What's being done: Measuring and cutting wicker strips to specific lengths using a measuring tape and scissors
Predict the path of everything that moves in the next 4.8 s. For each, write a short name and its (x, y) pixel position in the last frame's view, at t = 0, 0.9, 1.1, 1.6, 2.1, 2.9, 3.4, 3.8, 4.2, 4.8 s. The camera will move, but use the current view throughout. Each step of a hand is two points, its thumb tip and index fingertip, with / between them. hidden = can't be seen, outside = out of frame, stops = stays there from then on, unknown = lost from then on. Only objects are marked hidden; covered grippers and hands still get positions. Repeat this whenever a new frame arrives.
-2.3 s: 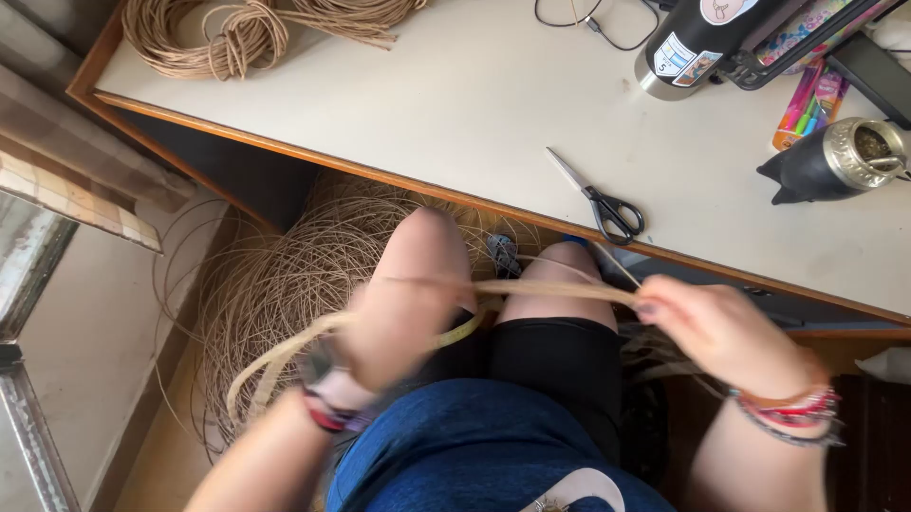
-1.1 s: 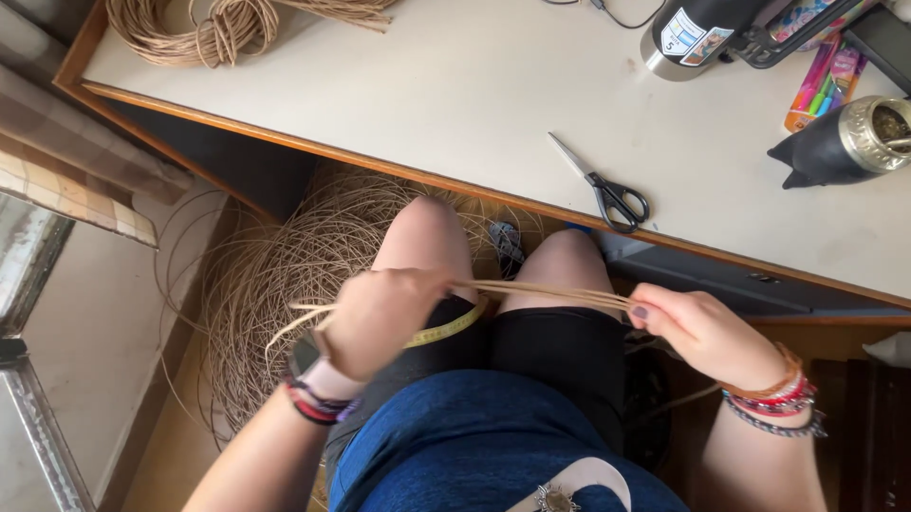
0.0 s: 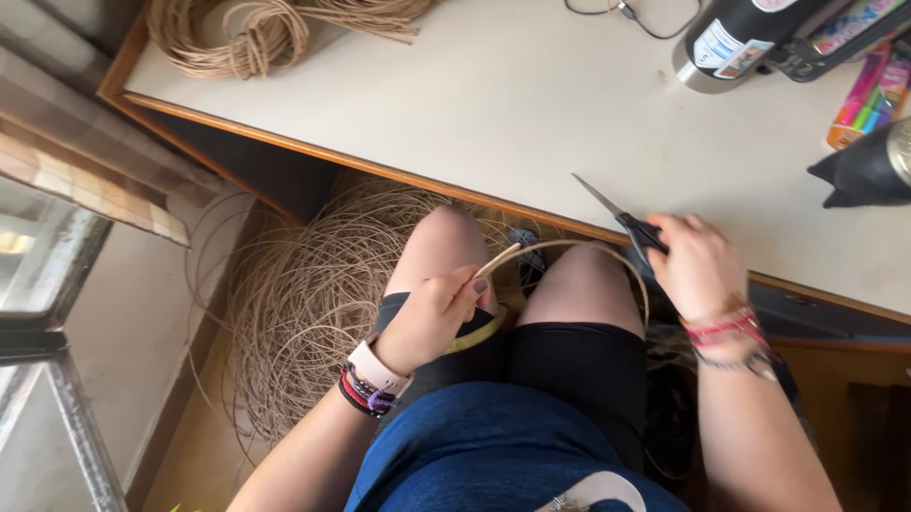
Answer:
black-handled scissors: (632, 228) (574, 330) (602, 311) (642, 193) stops
bunch of folded wicker strips: (491, 266) (526, 328) (519, 289) (530, 273) (544, 245) (482, 276) (568, 340) (499, 305) (522, 279) (549, 318)
left hand: (483, 283)/(483, 304) (522, 341)/(518, 370) (513, 311)/(513, 342) (522, 290)/(524, 328) (543, 249)/(575, 246) (353, 197)/(377, 211) (558, 338)/(544, 330) (471, 311)/(468, 276) (408, 283)/(424, 270) (503, 323)/(489, 331)
right hand: (650, 256)/(650, 222) (584, 359)/(559, 359) (600, 330)/(600, 333) (635, 240)/(621, 225) (567, 297)/(554, 313) (641, 332)/(647, 360) (592, 341)/(605, 356) (636, 340)/(638, 340) (689, 326)/(711, 352) (635, 340)/(649, 354)

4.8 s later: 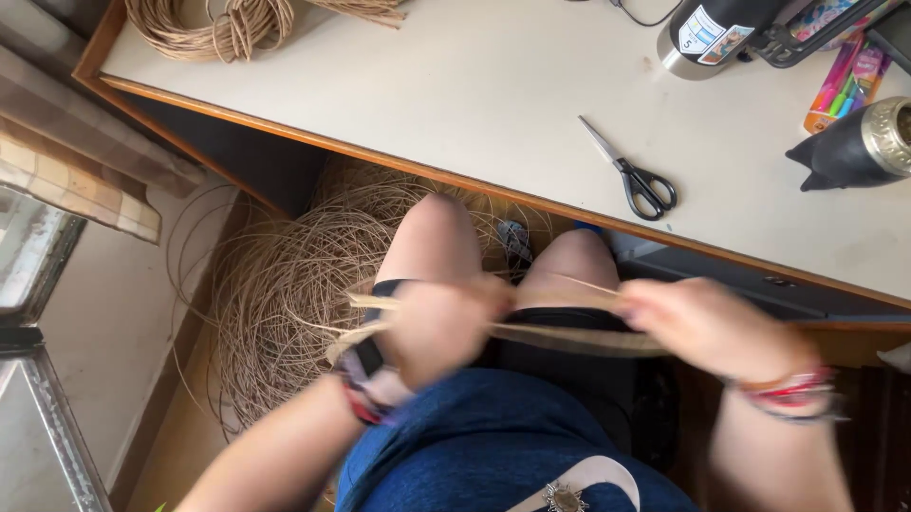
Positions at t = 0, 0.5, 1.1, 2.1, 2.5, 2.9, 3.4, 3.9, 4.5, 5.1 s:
bunch of folded wicker strips: (541, 296) (433, 317) (419, 304) (525, 265) (546, 286) (521, 273) (531, 273) stops
left hand: (496, 301)/(481, 310) (562, 336)/(541, 302) (564, 334)/(538, 293) (387, 255)/(390, 255) (516, 283)/(497, 300) (455, 285)/(451, 256) (422, 277)/(403, 282) (405, 267)/(402, 268) (416, 276)/(410, 285) (416, 271)/(413, 274)
right hand: (625, 315)/(638, 328) (575, 315)/(573, 316) (574, 319)/(591, 327) (694, 302)/(721, 322) (604, 298)/(616, 305) (639, 310)/(649, 316) (681, 311)/(696, 325) (692, 308)/(710, 324) (677, 318)/(682, 325) (670, 302)/(679, 314)

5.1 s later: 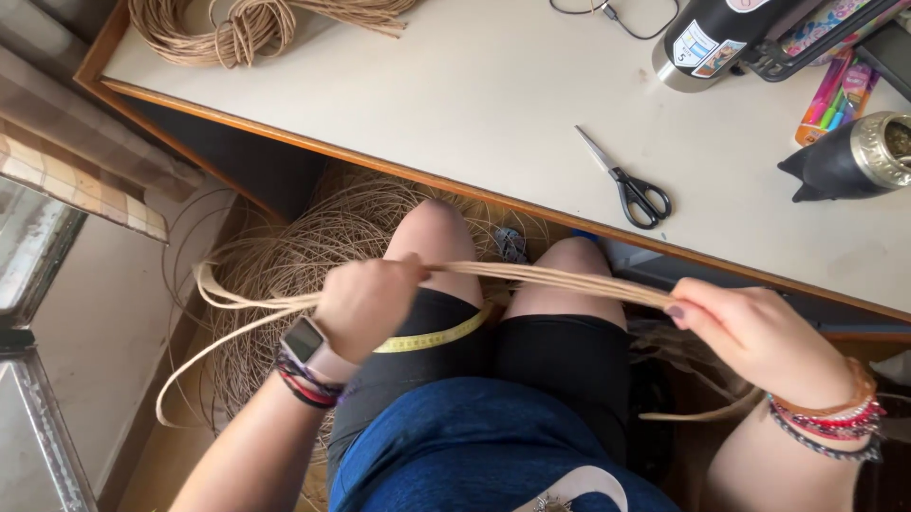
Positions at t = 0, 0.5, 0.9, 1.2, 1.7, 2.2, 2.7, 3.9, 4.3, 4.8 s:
black-handled scissors: (625, 182) (625, 182) (625, 182) (625, 182) (624, 187) (632, 215) (587, 333) (679, 169) stops
bunch of folded wicker strips: (534, 276) (517, 284) (501, 277) (525, 308) (511, 285) (489, 275) (534, 321) (547, 259) (546, 271) (423, 232)
long wicker strip: hidden hidden hidden hidden hidden hidden hidden (597, 306) (593, 307) (532, 328)
left hand: (418, 277)/(415, 280) (431, 272)/(430, 251) (407, 278)/(388, 280) (509, 324)/(502, 282) (503, 294)/(496, 326) (473, 287)/(467, 323) (525, 332)/(512, 357) (556, 272)/(547, 277) (546, 283)/(542, 280) (447, 249)/(445, 243)
right hand: (670, 312)/(678, 323) (630, 311)/(630, 316) (626, 299)/(634, 309) (590, 314)/(613, 328) (642, 223)/(653, 182) (642, 245)/(644, 224) (590, 391)/(558, 345) (610, 325)/(599, 338) (608, 327)/(591, 332) (551, 337)/(533, 336)

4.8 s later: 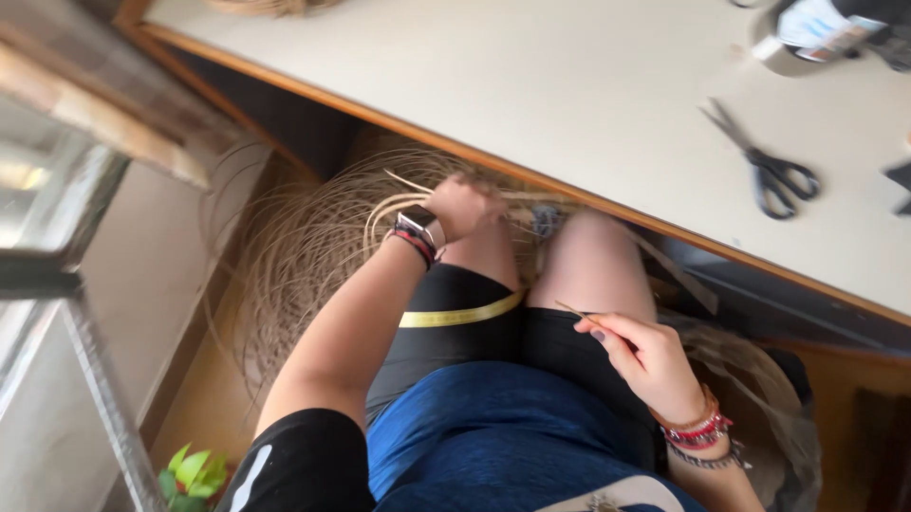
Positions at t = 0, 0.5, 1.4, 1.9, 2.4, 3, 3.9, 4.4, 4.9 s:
yellow measuring tape: (458, 316) (458, 316) (527, 314) (569, 349) (579, 350) (570, 317) (508, 291) (589, 339) (544, 339)
bunch of folded wicker strips: (477, 193) (364, 196) hidden hidden hidden hidden hidden hidden hidden
long wicker strip: (581, 314) (546, 294) (628, 271) (620, 283) (610, 281) (576, 294) (504, 285) (577, 329) (508, 345)
left hand: (499, 215)/(497, 208) (404, 251)/(408, 224) (447, 271)/(466, 280) (512, 309)/(534, 314) (537, 329)/(554, 329) (563, 295)/(567, 293) (371, 180)/(366, 184) (553, 321)/(548, 324) (475, 288)/(474, 252)
right hand: (600, 329)/(581, 323) (576, 317)/(555, 307) (634, 293)/(633, 295) (631, 309)/(622, 314) (630, 311)/(618, 315) (597, 323)/(593, 328) (643, 366)/(628, 377) (628, 355)/(615, 365) (651, 373)/(641, 387)

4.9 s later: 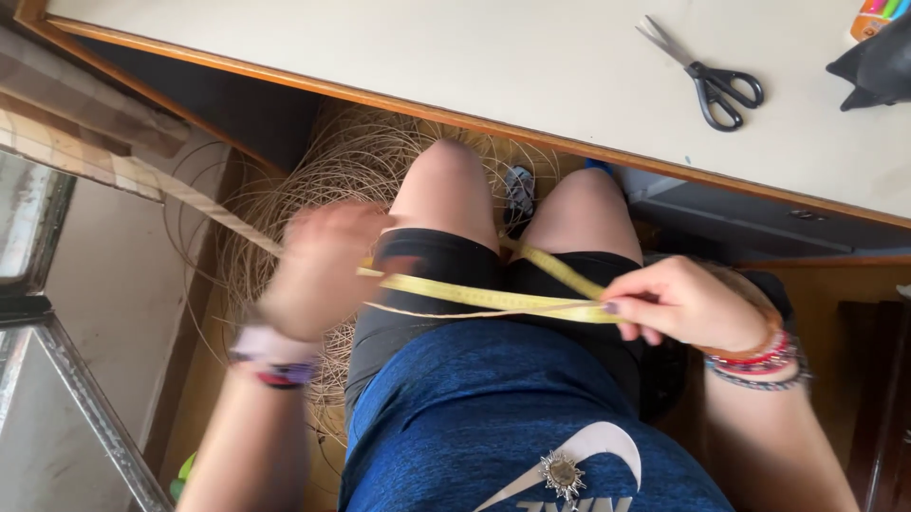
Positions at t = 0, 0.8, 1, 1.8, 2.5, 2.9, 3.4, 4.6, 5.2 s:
yellow measuring tape: (487, 299) (500, 285) (525, 302) (565, 282) (538, 288) (411, 266) stops
long wicker strip: (463, 314) (496, 263) (525, 299) (546, 282) (524, 277) (564, 276) (529, 252) (519, 221) (501, 226)
left hand: (415, 265)/(408, 229) (392, 260)/(390, 262) (512, 279)/(512, 251) (486, 281)/(476, 282) (462, 285)/(459, 277) (562, 281)/(559, 284) (520, 224)/(544, 243) (414, 234)/(415, 216) (409, 238)/(413, 219)
right hand: (608, 307)/(603, 323) (631, 294)/(616, 306) (587, 302)/(573, 310) (632, 295)/(620, 288) (607, 287)/(598, 279) (575, 285)/(570, 278) (548, 239)/(548, 249) (691, 269)/(669, 276) (661, 268)/(641, 272)

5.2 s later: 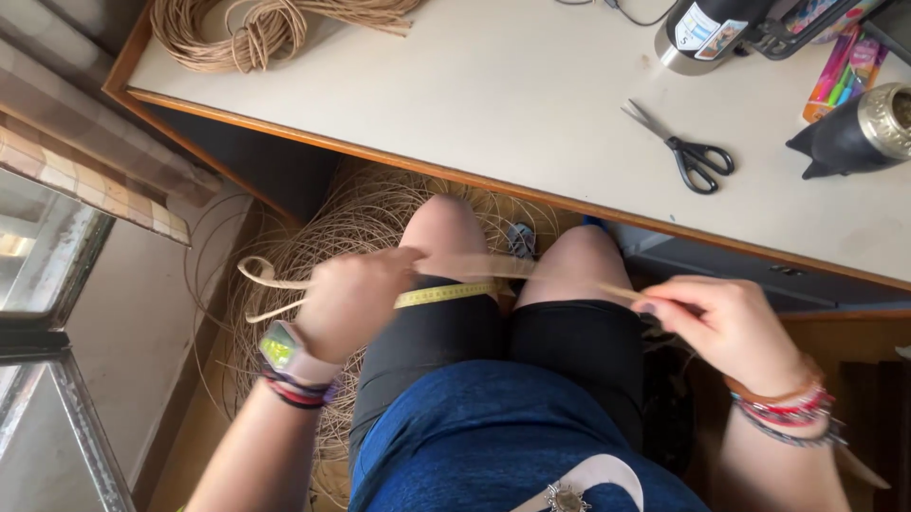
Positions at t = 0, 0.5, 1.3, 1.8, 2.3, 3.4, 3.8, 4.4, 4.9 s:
long wicker strip: (505, 267) (525, 275) (550, 257) (500, 262) (566, 306) (496, 256) (551, 298) (445, 265) (381, 216)
left hand: (424, 276)/(427, 260) (442, 276)/(450, 272) (556, 258)/(578, 255) (393, 152)/(412, 171) (552, 299)/(534, 222) (381, 250)/(370, 258) (541, 304)/(535, 283) (409, 270)/(412, 242) (432, 303)/(419, 298)
right hand: (650, 307)/(632, 311) (652, 308)/(634, 312) (569, 278)/(560, 313) (579, 307)/(575, 323) (595, 314)/(605, 330) (647, 304)/(645, 318) (577, 300)/(571, 307) (513, 260)/(508, 263) (478, 257)/(480, 263)

